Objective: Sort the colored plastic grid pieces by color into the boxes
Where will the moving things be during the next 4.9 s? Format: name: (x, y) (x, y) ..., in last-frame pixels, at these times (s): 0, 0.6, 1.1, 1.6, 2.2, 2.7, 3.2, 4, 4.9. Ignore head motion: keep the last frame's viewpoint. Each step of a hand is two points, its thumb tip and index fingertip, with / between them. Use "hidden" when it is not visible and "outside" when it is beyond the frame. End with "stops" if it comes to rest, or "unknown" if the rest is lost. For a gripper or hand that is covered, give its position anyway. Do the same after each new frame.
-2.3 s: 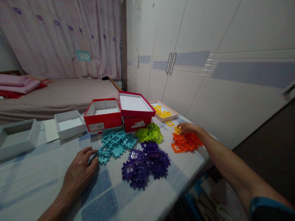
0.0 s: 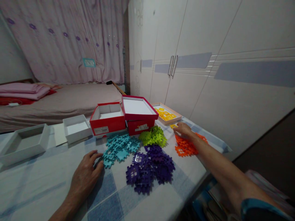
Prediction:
magenta box lid: (139, 107) (137, 107) (149, 95) (169, 108) (164, 110) (163, 109) (176, 116) stops
red shoebox with hinged lid: (140, 125) (140, 125) (140, 125) (140, 125) (140, 125) (140, 125) (139, 116) (138, 114) (145, 115)
right hand: (175, 129)/(176, 128) (155, 121)/(149, 112) (160, 107)/(163, 103) (177, 108)/(178, 107) (171, 114)/(171, 118) (160, 116)/(164, 109) (152, 124)/(155, 114) (148, 115)/(147, 114) (160, 116)/(158, 116)

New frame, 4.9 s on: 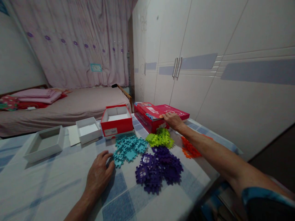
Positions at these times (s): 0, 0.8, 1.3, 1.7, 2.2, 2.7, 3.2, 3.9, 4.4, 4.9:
bunch of lime green grid pieces: (160, 138) (160, 138) (159, 137) (157, 137) (160, 134) (161, 133) (168, 127) (173, 116) (150, 119) (150, 119)
right hand: (166, 118)/(164, 118) (179, 121)/(179, 118) (157, 135)/(165, 126) (158, 135)/(163, 127) (163, 132)/(164, 127) (164, 131)/(166, 126) (170, 127)/(174, 123) (172, 113)/(175, 114) (165, 118)/(169, 114) (159, 139)/(162, 132)

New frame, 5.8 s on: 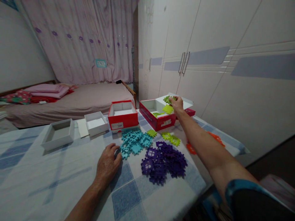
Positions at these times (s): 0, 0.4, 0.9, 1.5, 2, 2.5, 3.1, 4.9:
bunch of lime green grid pieces: (171, 139) (171, 139) (171, 136) (168, 135) (158, 112) hidden hidden hidden
right hand: (170, 98)/(173, 97) (171, 133)/(171, 129) (174, 136)/(174, 137) (170, 136)/(168, 132) (159, 111)/(156, 108) (151, 135)/(149, 128) (151, 140)/(154, 134) unknown

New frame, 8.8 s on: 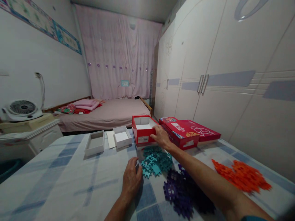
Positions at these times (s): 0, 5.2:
red open box with white interior: (145, 130) (150, 154)
left hand: (139, 166)/(139, 159) (138, 156)/(142, 153)
right hand: (152, 134)/(152, 130) (197, 151)/(195, 152)

